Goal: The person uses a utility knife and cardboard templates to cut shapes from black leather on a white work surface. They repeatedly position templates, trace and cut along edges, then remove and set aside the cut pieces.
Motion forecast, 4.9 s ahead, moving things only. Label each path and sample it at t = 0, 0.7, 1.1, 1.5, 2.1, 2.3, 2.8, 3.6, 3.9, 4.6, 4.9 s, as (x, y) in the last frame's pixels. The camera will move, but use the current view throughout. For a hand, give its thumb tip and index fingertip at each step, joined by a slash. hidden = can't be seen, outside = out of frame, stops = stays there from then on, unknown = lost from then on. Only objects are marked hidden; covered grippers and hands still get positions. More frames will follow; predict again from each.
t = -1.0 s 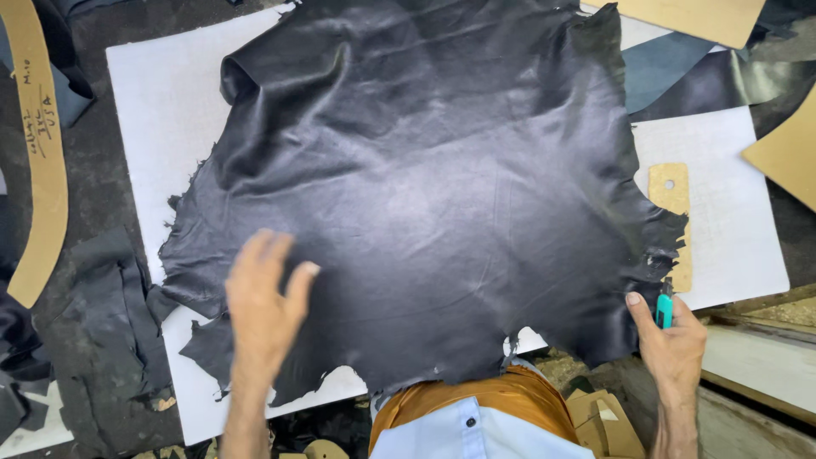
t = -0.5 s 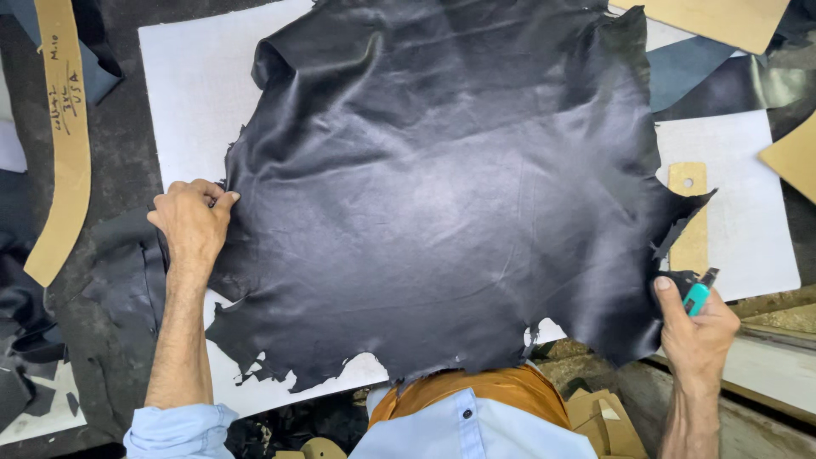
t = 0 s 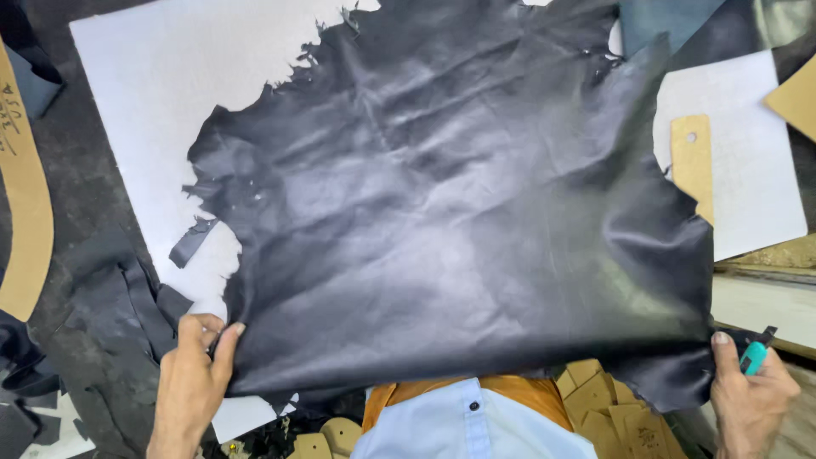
large black leather hide: (453, 210) (434, 230) (418, 230) (423, 223) (438, 222) (449, 218) (450, 211) (439, 245) (440, 238) (436, 212) (415, 222)
teal utility knife: (753, 358) (679, 369) (666, 373) (654, 354) (649, 350) (647, 346) (648, 343) (667, 364) (692, 354) (658, 270) (644, 233)
left hand: (236, 329)/(211, 325) (440, 252)/(390, 198) (635, 286)/(629, 200) (538, 237)/(513, 169) (536, 258)/(504, 182) (423, 205)/(358, 152) (371, 268)/(306, 223) (334, 136)/(312, 125) (314, 129)/(289, 137) (116, 310)/(108, 300) (279, 392)/(251, 384)
right hand: (721, 343)/(723, 349) (652, 350)/(659, 360) (642, 356)/(640, 367) (630, 337)/(629, 346) (626, 335)/(627, 342) (622, 333)/(622, 344) (617, 323)/(627, 337) (632, 350)/(639, 348) (658, 337)/(662, 336) unknown

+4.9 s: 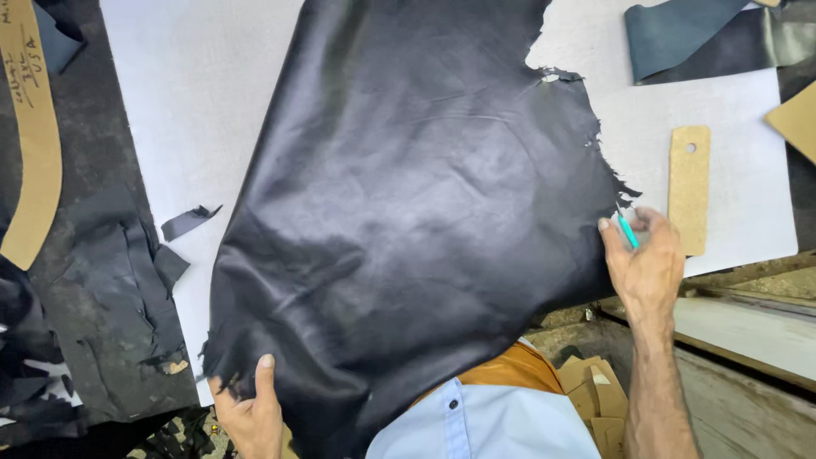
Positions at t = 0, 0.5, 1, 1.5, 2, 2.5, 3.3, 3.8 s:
large black leather hide: (408, 204) (420, 202) (446, 212) (452, 203) (474, 199) (441, 194) (432, 201) (417, 211)
teal utility knife: (629, 233) (647, 270) (677, 263) (654, 168) stops
left hand: (263, 356)/(236, 346) (226, 352)/(210, 351) (258, 291)/(227, 279) (316, 209)/(345, 223) (367, 187)/(370, 189) (285, 160)/(250, 180) (303, 194)/(283, 199) (247, 206)/(215, 175)
right hand: (601, 218)/(636, 206) (619, 269)/(630, 274) (656, 263)/(684, 258) (476, 182)/(511, 129) (380, 257)/(381, 199) (424, 190)/(451, 123) (487, 131)/(525, 67) (475, 133)/(513, 71)

